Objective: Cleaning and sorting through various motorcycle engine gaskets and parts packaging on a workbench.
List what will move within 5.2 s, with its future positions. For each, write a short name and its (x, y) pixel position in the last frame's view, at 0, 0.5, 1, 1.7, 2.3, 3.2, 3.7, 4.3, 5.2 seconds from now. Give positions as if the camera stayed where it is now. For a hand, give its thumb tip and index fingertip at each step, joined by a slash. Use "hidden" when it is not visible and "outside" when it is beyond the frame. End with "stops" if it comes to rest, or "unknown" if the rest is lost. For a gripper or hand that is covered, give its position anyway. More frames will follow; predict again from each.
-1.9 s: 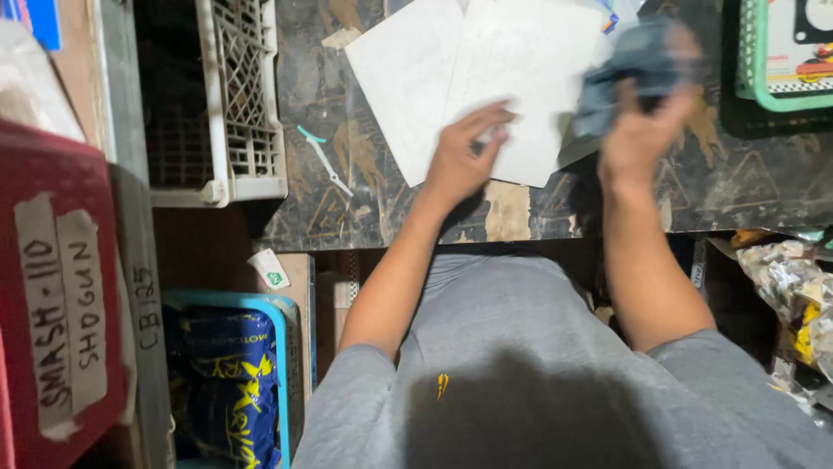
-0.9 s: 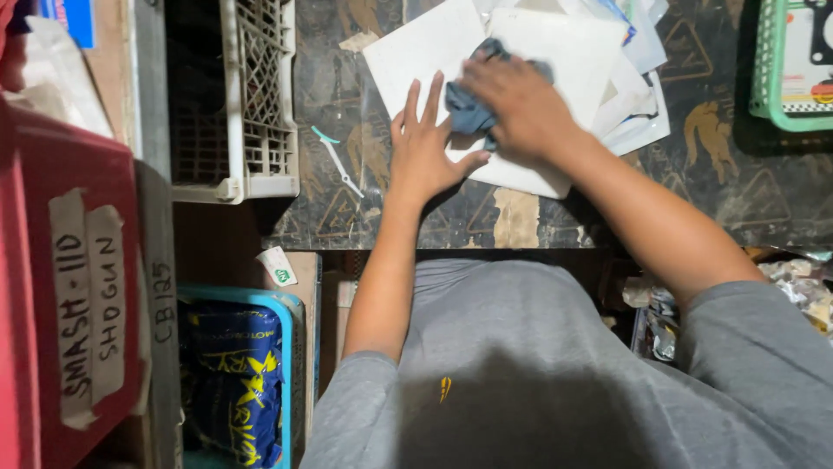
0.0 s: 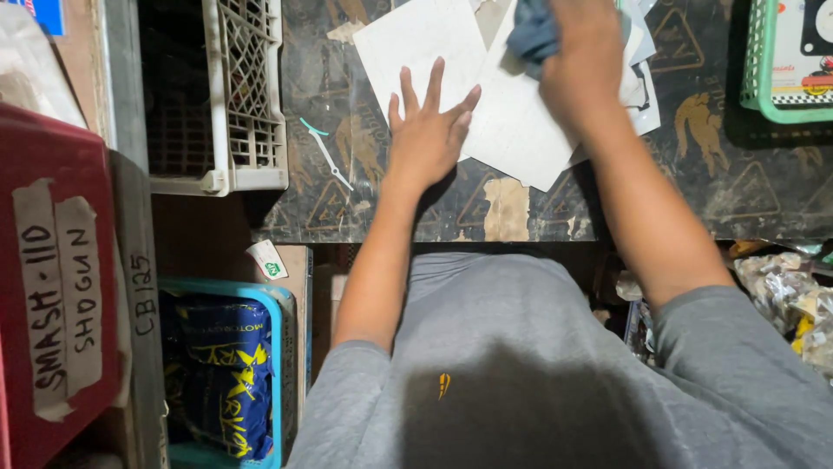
blue-grey cleaning cloth: (547, 29) (549, 74) (517, 161) (592, 36) (481, 100) (679, 53) stops
large gasket pack with white back: (536, 89) (553, 85) (553, 85) (553, 85) (559, 74) (558, 81) (714, 89) (723, 50) (828, 33)
left hand: (468, 112)/(474, 92) (475, 130)/(479, 95) (480, 133)/(483, 94) (474, 128)/(477, 93) (444, 147)/(444, 70) (495, 120)/(488, 79) (571, 139)/(566, 93) (675, 79)/(656, 92) (653, 81)/(672, 66)
right hand: (567, 62)/outside (543, 107)/(546, 55) (516, 190)/(490, 151) (583, 82)/(589, 16) (469, 136)/(457, 93) (571, 167)/(585, 80) (680, 160)/(687, 132) (751, 138)/(730, 130) (736, 92)/(738, 74)

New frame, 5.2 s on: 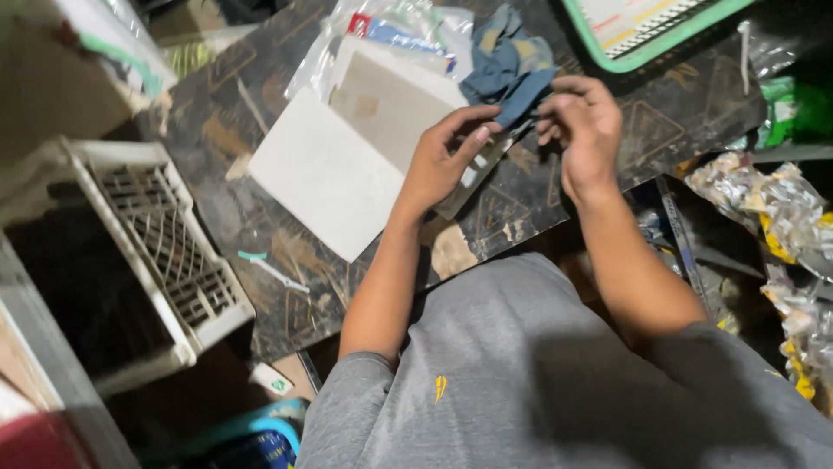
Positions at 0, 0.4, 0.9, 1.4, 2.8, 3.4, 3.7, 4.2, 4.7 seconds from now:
blue-grey cleaning cloth: (510, 68) (510, 68) (516, 70) (483, 117) (330, 122) (341, 131) (338, 89) (333, 149) (387, 131)
large gasket pack with white back: (328, 172) (328, 172) (346, 157) (389, 148) (301, 196) (267, 186) stops
left hand: (486, 134)/(496, 112) (396, 170)/(400, 158) (370, 211)/(310, 204) (357, 206)/(300, 189) (357, 206)/(270, 170) (346, 205)/(285, 172) (347, 196)/(278, 164) (327, 194)/(266, 155) (353, 203)/(280, 153)
right hand: (563, 101)/(558, 82) (475, 146)/(472, 122) (517, 94)/(520, 54) (490, 138)/(477, 114) (321, 168)/(279, 148) (322, 174)/(282, 152) (313, 123)/(276, 93) (312, 200)/(276, 185) (369, 164)/(328, 152)

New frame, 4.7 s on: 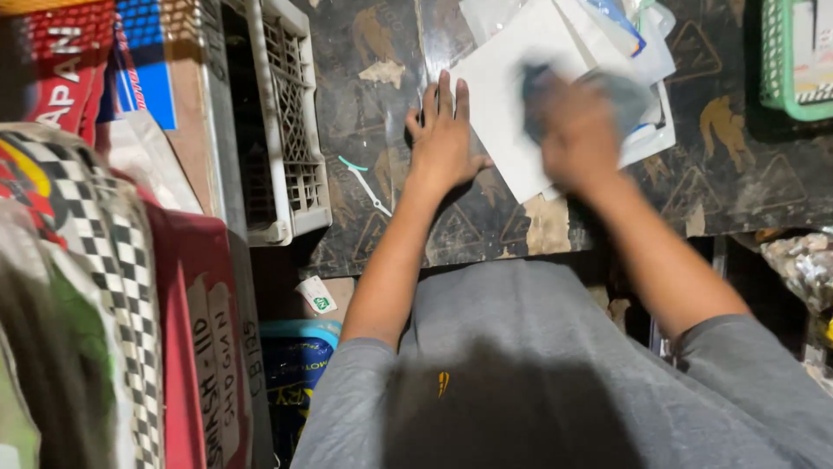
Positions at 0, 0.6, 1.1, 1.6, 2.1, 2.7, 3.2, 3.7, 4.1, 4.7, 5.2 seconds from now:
blue-grey cleaning cloth: (579, 104) (623, 89) (583, 109) (586, 189) (590, 77) (534, 95) (618, 105) (555, 152) (594, 152) (656, 145) (739, 176)
large gasket pack with white back: (534, 102) (534, 102) (522, 123) (566, 118) (555, 111) (538, 109) (530, 109) (534, 114) (542, 112) (677, 80) (824, 66)
left hand: (493, 160)/(456, 80) (467, 111)/(449, 87) (463, 78)/(462, 62) (546, 136)/(491, 49) (504, 109)/(507, 84) (479, 102)/(492, 89) (479, 94)/(493, 84) (477, 95)/(489, 81) (481, 91)/(493, 81) (563, 74)/(569, 54) (643, 68)/(647, 47)
right hand: (562, 129)/(531, 99) (602, 106)/(599, 81) (546, 151)/(556, 101) (610, 113)/(596, 94) (574, 82)/(612, 40) (497, 129)/(492, 87) (570, 89)/(617, 54) (519, 153)/(539, 120) (547, 155)/(575, 114) (723, 107)/(703, 121) (812, 110)/outside

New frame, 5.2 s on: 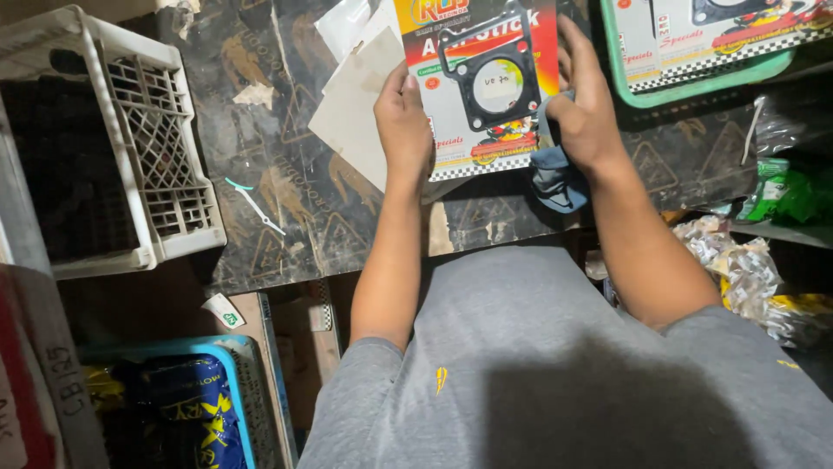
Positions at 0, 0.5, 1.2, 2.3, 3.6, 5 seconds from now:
blue-grey cleaning cloth: (560, 172) (545, 188) (545, 188) (545, 188) (545, 188) (334, 122)
large gasket pack with white back: (482, 78) (497, 81) (479, 77) (730, 2) (626, 1) (457, 77)
left hand: (411, 82)/(417, 61) (434, 84)/(437, 61) (421, 79)/(423, 61) (630, 48)/(640, 2) (588, 75)/(585, 27) (292, 161)/(233, 119)
right hand: (552, 110)/(559, 23) (496, 82)/(576, 3) (525, 71)/(564, 10) (732, 85)/(758, 47) (594, 72)/(625, 29) (292, 163)/(271, 120)

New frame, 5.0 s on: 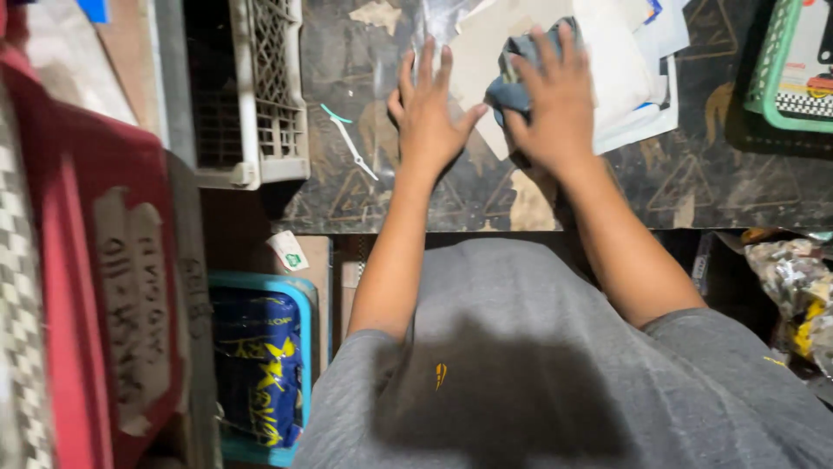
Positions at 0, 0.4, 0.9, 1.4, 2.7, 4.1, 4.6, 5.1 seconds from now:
blue-grey cleaning cloth: (531, 76) (510, 47) (531, 59) (509, 125) (581, 74) (517, 5) (593, 19) (556, 134)
small gasket pack with grey back: (508, 72) (508, 72) (508, 72) (508, 72) (552, 47) (518, 60) (501, 29) (603, 22)
left hand: (484, 109)/(448, 47) (478, 123)/(422, 51) (495, 134)/(432, 49) (473, 127)/(432, 51) (512, 55)/(506, 25) (469, 70)/(458, 28) (450, 55)/(426, 9) (585, 22)/outside
right hand: (509, 111)/(512, 57) (498, 77)/(495, 21) (520, 90)/(511, 29) (490, 158)/(481, 116) (546, 102)/(570, 40) (505, 8)/outside (585, 9)/outside (649, 71)/(650, 52)

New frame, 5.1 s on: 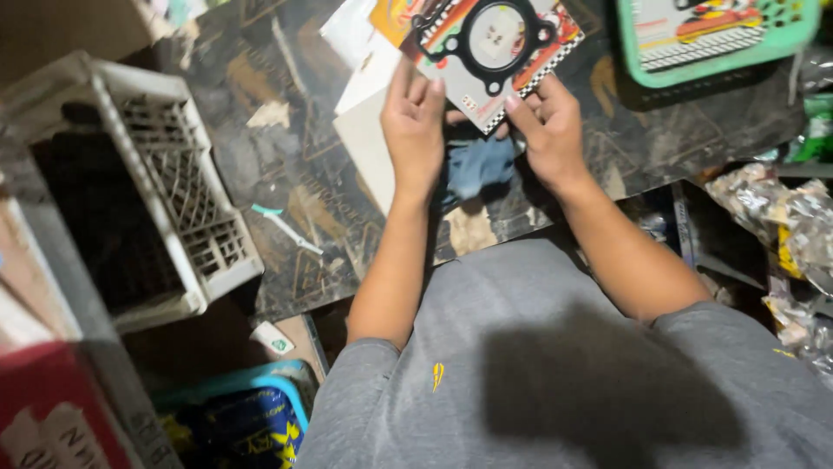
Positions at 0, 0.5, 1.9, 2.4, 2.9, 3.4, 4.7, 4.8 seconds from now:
blue-grey cleaning cloth: (478, 169) (478, 169) (423, 130) (414, 124) (476, 75) (427, 162) (505, 114) (507, 148)
small gasket pack with grey back: (484, 39) (679, 7) stops
small gasket pack with grey back: (371, 150) (371, 150) (412, 138) (429, 134) (445, 133) (435, 124) (413, 124) (411, 130)
left hand: (439, 85)/(412, 45) (643, 45)/(644, 11) (365, 156)/(383, 138) (367, 152)/(385, 131) (390, 141)/(409, 123) (371, 143)/(387, 130) (340, 141)/(372, 124) (349, 144)/(367, 127)
right hand: (511, 104)/(507, 87) (789, 23)/(720, 24) (388, 193)/(382, 159) (401, 180)/(370, 137) (475, 121)/(454, 65) (432, 205)/(389, 163) (474, 146)/(474, 106) (469, 154)/(470, 126)

